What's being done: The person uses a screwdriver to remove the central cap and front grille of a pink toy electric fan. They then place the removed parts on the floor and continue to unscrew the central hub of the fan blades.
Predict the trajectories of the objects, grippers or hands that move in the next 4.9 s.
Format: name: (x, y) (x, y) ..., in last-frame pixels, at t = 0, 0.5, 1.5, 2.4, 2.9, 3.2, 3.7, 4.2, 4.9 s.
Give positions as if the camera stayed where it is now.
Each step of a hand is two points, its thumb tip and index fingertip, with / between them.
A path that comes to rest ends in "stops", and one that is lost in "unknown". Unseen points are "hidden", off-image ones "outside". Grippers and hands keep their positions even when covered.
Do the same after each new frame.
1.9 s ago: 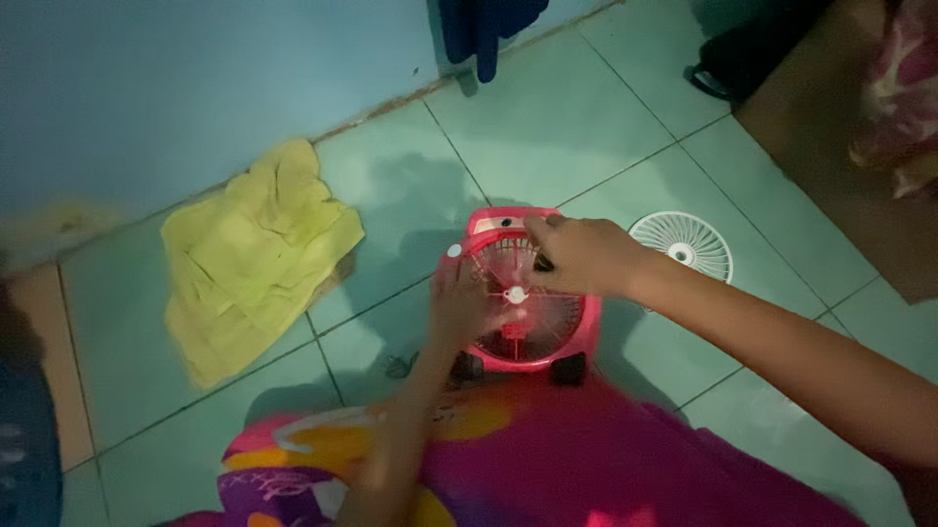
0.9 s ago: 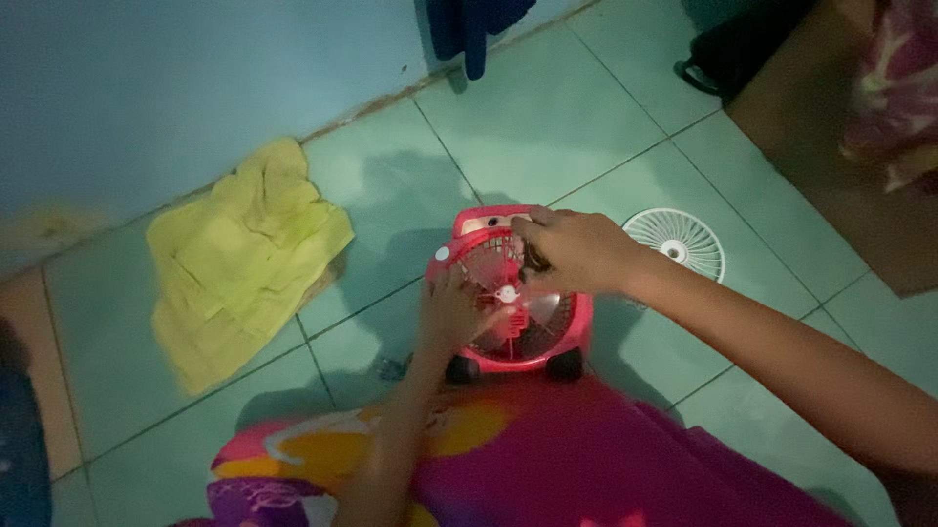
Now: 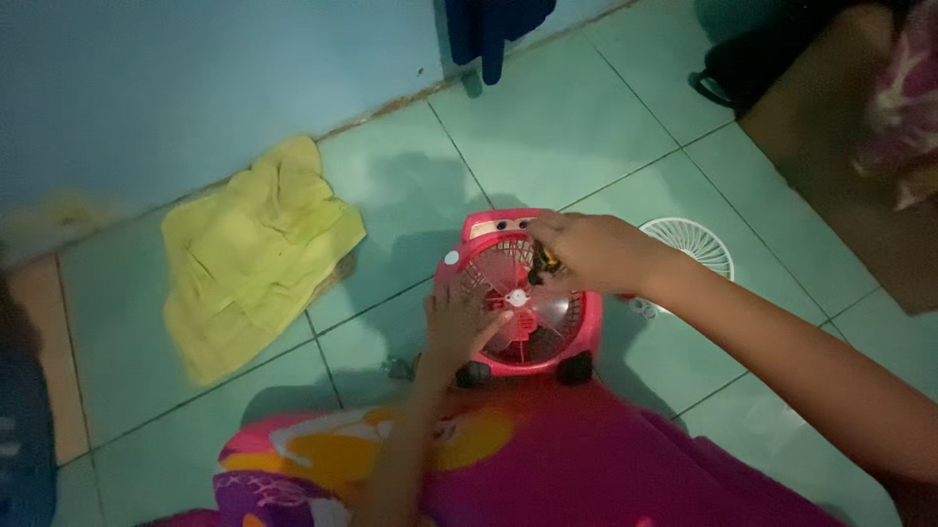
left hand: (507, 319)/(477, 285) (510, 320)/(474, 283) (513, 317)/(474, 278) (512, 318)/(508, 279) (502, 310)/(488, 287) (496, 305)/(474, 270) (499, 310)/(490, 285) (507, 317)/(504, 277) (511, 319)/(500, 285)
right hand: (542, 286)/(531, 225) (540, 269)/(546, 238) (537, 261)/(558, 247) (540, 258)/(566, 247) (540, 254)/(567, 241) (533, 272)/(544, 241) (537, 278)/(544, 247) (531, 268)/(530, 242) (542, 297)/(526, 246)

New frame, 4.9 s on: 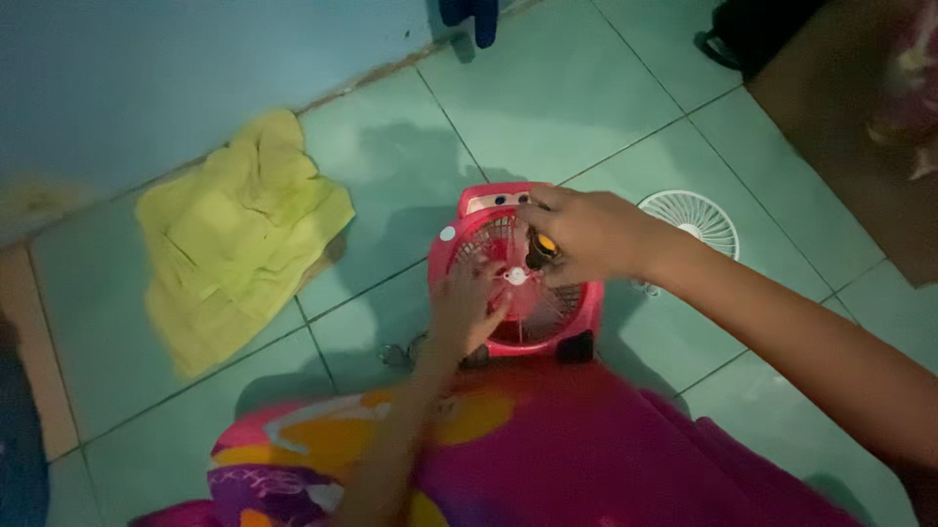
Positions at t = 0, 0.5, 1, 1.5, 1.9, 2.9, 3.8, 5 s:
black and orange screwdriver: (541, 249) (545, 247) (547, 240) (542, 241) (529, 252) (551, 242) (560, 262) (564, 271)
left hand: (508, 299)/(497, 264) (529, 285)/(524, 270) (521, 289)/(518, 257) (515, 285)/(514, 263) (515, 286)/(514, 264) (515, 292)/(510, 261) (520, 302)/(503, 263) (521, 311)/(502, 267)
right hand: (541, 277)/(524, 223) (543, 273)/(528, 218) (534, 260)/(542, 202) (528, 251)/(548, 211) (518, 267)/(518, 213) (547, 261)/(552, 217) (552, 282)/(567, 238) (564, 280)/(567, 266)

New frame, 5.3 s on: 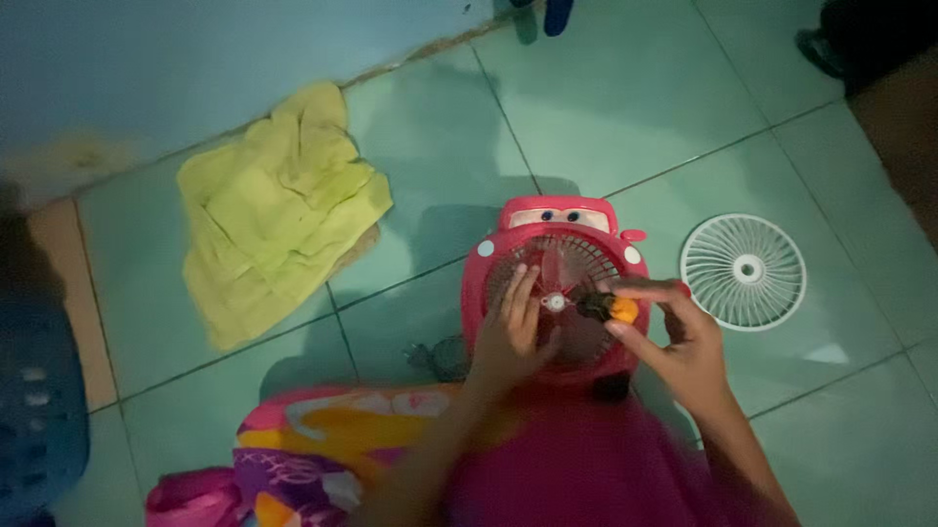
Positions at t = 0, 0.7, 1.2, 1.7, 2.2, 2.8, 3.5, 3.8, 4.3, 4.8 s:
black and orange screwdriver: (604, 307) (609, 304) (611, 289) (615, 289) (599, 285) (593, 280) (594, 286) hidden hidden hidden
left hand: (558, 326)/(538, 290) (526, 284)/(522, 264) (585, 361)/(527, 287) (610, 397)/(539, 315) (517, 323)/(497, 300) (541, 313)/(527, 287) (559, 306)/(554, 286) stops
right hand: (615, 328)/(620, 290) (599, 319)/(614, 280) (599, 310)/(607, 280) (614, 296)/(613, 268) (608, 307)/(618, 261) (596, 299)/(609, 256) (594, 303)/(601, 263) (572, 294)/(540, 256) (565, 265)/(555, 231) (563, 272)/(596, 245)

